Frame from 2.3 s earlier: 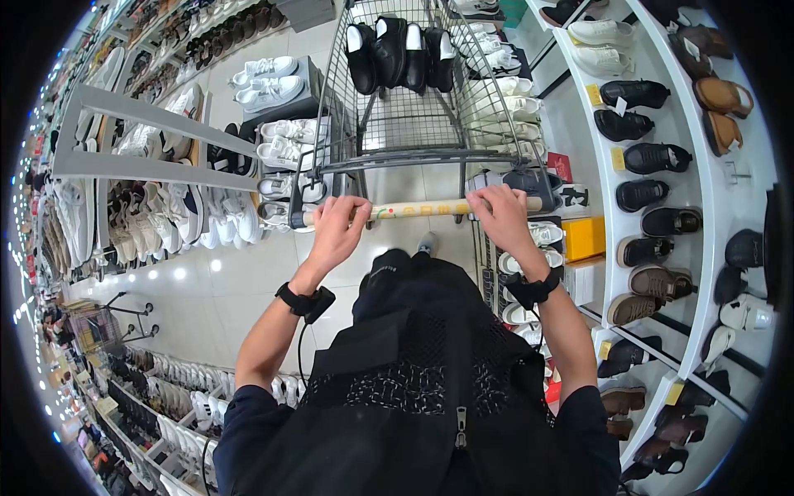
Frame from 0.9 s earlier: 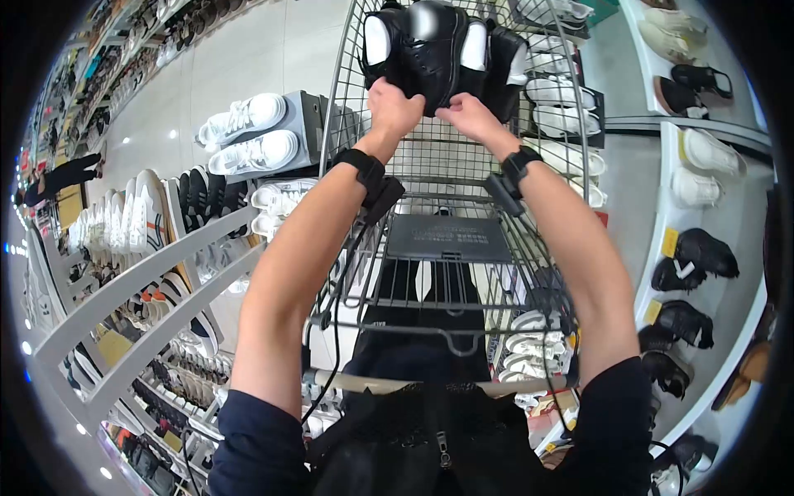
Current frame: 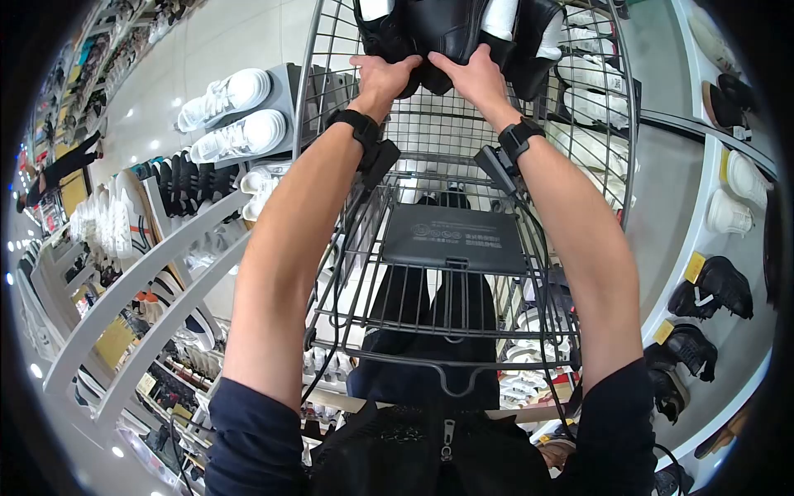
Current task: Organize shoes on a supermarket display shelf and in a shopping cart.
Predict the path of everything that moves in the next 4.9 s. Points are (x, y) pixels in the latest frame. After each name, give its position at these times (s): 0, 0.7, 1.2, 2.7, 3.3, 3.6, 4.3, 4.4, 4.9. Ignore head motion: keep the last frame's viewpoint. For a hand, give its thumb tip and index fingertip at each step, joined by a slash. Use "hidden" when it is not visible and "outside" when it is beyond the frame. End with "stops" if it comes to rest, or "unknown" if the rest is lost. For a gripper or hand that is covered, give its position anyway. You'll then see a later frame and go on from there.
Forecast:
black lace-up shoe: (385, 31) (415, 161) (410, 147) (389, 153) stops
black lace-up shoe: (444, 31) (471, 180) (456, 157) (439, 171) stops
black leather loafer: (495, 31) (495, 31) (495, 31) (486, 154) (481, 163) stops
black leather loafer: (537, 47) (537, 47) (537, 47) (524, 40) (523, 153) (517, 171) stops
left hand: (422, 55)/(349, 60) (443, 195)/(373, 166) (428, 181)/(381, 164) (497, 113)/(457, 120) (494, 123)/(460, 143) (498, 132)/(462, 149) (457, 77)/(443, 89) (462, 77)/(449, 88) (476, 66)/(432, 76)
right hand: (430, 58)/(477, 54) (473, 205)/(479, 207) (459, 178)/(473, 182) (512, 33)/(546, 34) (512, 143)/(528, 143) (518, 146)/(521, 149) (480, 59)/(493, 63) (483, 59)/(486, 61) (480, 59)/(481, 67)

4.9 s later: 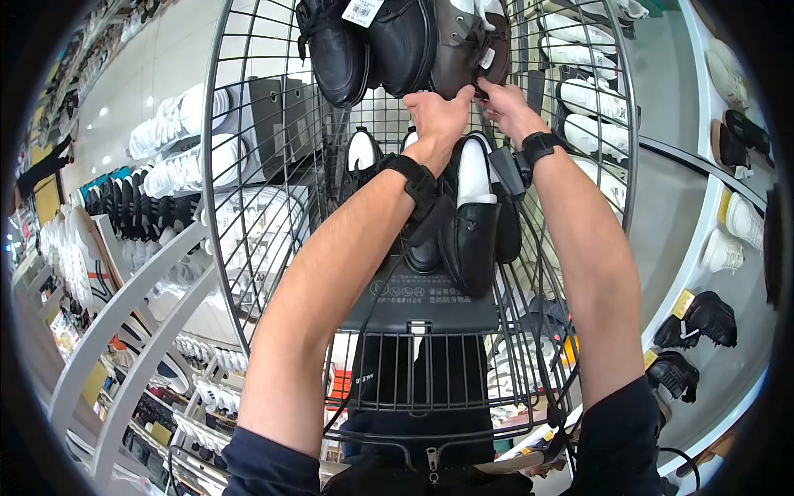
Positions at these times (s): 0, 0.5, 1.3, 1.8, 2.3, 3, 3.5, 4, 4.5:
gray-brown lace-up shoe: (455, 43) (458, 40) outside (299, 36) (373, 278) outside outside (390, 338) (391, 193)
brown buckle loafer: (493, 47) (499, 59) (530, 109) (697, 403) hidden hidden outside outside hidden
left hand: (473, 91)/(418, 99) (474, 84)/(441, 97) (373, 9)/(405, 50) (195, 275)/(277, 232) outside/(309, 388) outside outside (414, 447)/(395, 394) (396, 257)/(364, 253)
right hand: (475, 80)/(475, 89) (490, 84)/(481, 91) (526, 122)/(504, 126) (645, 311)/(611, 288) outside/(624, 413) outside outside/(656, 468) outside/(646, 451) unknown

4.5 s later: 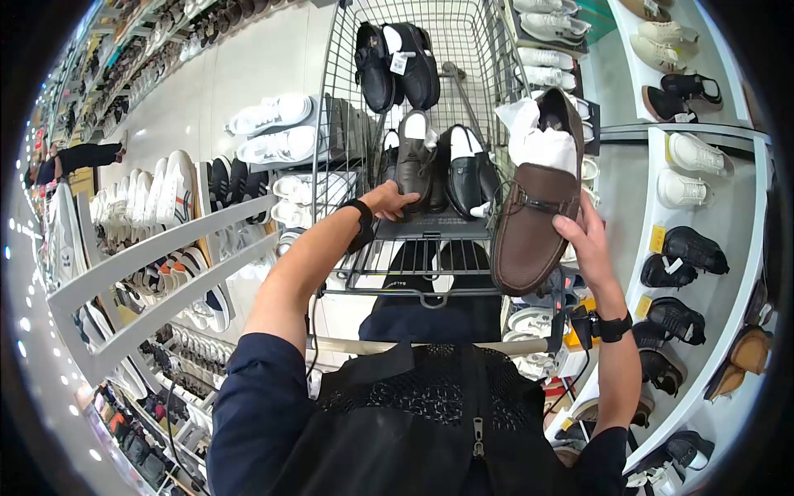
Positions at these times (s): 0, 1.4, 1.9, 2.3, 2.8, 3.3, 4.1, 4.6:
brown buckle loafer: hidden (550, 170) (553, 176) (564, 192) (616, 215) (609, 329) outside outside
brown buckle loafer: hidden (431, 75) (428, 67) (455, 60) (447, 50) (562, 378) outside outside
left hand: (418, 190)/(397, 196) (432, 56)/(428, 42) (432, 60)/(432, 54) (458, 57)/(459, 43) (450, 47)/(454, 25) (536, 393)/(600, 349) outside outside

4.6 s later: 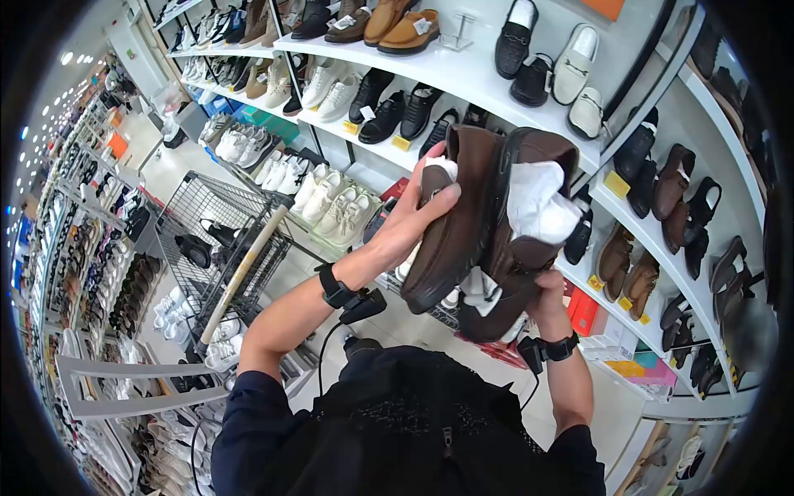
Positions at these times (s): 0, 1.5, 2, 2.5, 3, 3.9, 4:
brown buckle loafer: (521, 238) (465, 74) (464, 57) (461, 56) (468, 49) stops
brown buckle loafer: (453, 217) (421, 22) (435, 12) (447, 16) (453, 18) stops
left hand: (453, 185)/(447, 151) (430, 36)/(411, 0) (446, 23)/outside (458, 28)/outside (464, 29)/(445, 1) (460, 26)/(443, 14) (461, 24)/(446, 11)
right hand: (536, 275)/(512, 237) (477, 67)/(479, 70) (472, 48)/(470, 58) (438, 70)/(480, 56) (445, 62)/(485, 57) (452, 61)/(486, 55) (453, 60)/(487, 54)

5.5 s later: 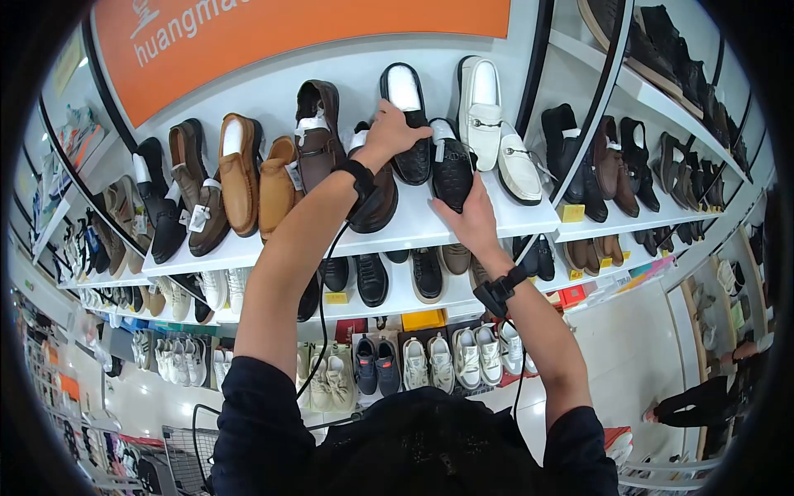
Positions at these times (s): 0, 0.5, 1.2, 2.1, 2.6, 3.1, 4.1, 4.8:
wire shopping cart: (198, 456) (198, 456) (198, 456) outside outside outside outside outside
black textured loafer: (406, 122) (408, 130) (405, 138) stops
left hand: (432, 135)/(385, 106) (424, 131)/(379, 107) outside outside outside outside outside outside
right hand: (434, 203)/(476, 169) (438, 205)/(484, 170) (450, 342)/(454, 351) outside/(307, 487) outside/(344, 488) outside/(351, 485) (476, 495)/(479, 476) (576, 458)/(567, 454)

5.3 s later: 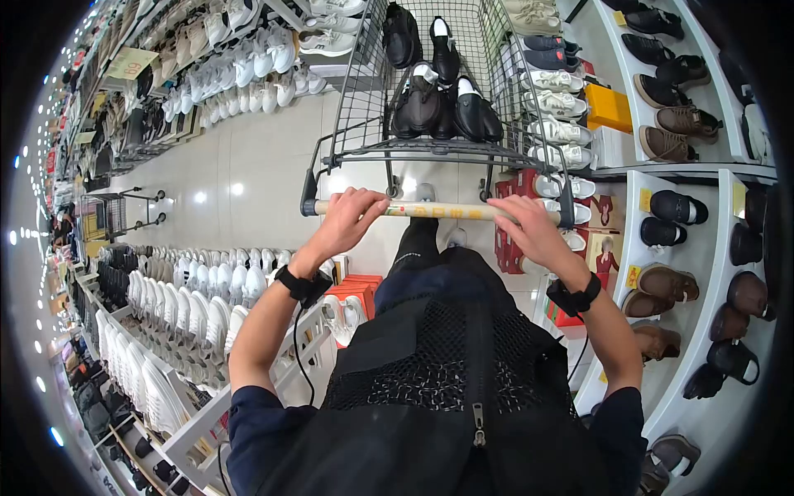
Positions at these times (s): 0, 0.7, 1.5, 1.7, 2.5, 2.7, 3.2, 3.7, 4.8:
wire shopping cart: (437, 105) (431, 122) (439, 119) stops
black leather loafer: (469, 110) (469, 110) (466, 113) (451, 66) (399, 31) (397, 33) (386, 43) (392, 25) (640, 298)
black leather loafer: (489, 117) (489, 117) (489, 117) (489, 117) (479, 144) (481, 143) (479, 120) (485, 61) (643, 334)
left hand: (384, 210)/(387, 207) (389, 245)/(390, 235) (444, 117)/(432, 127) (438, 59)/(437, 79) (404, 59)/(397, 63) (401, 67)/(391, 67) (390, 90)/(377, 76) (387, 82)/(372, 41) (606, 310)/(609, 256)
right hand: (499, 225)/(494, 206) (468, 122)/(470, 120) (454, 117)/(484, 113) (439, 62)/(454, 75) (474, 142)/(484, 122) (471, 148)/(486, 127) (465, 111)/(486, 101) (481, 45)/(507, 35) (626, 375)/(665, 331)

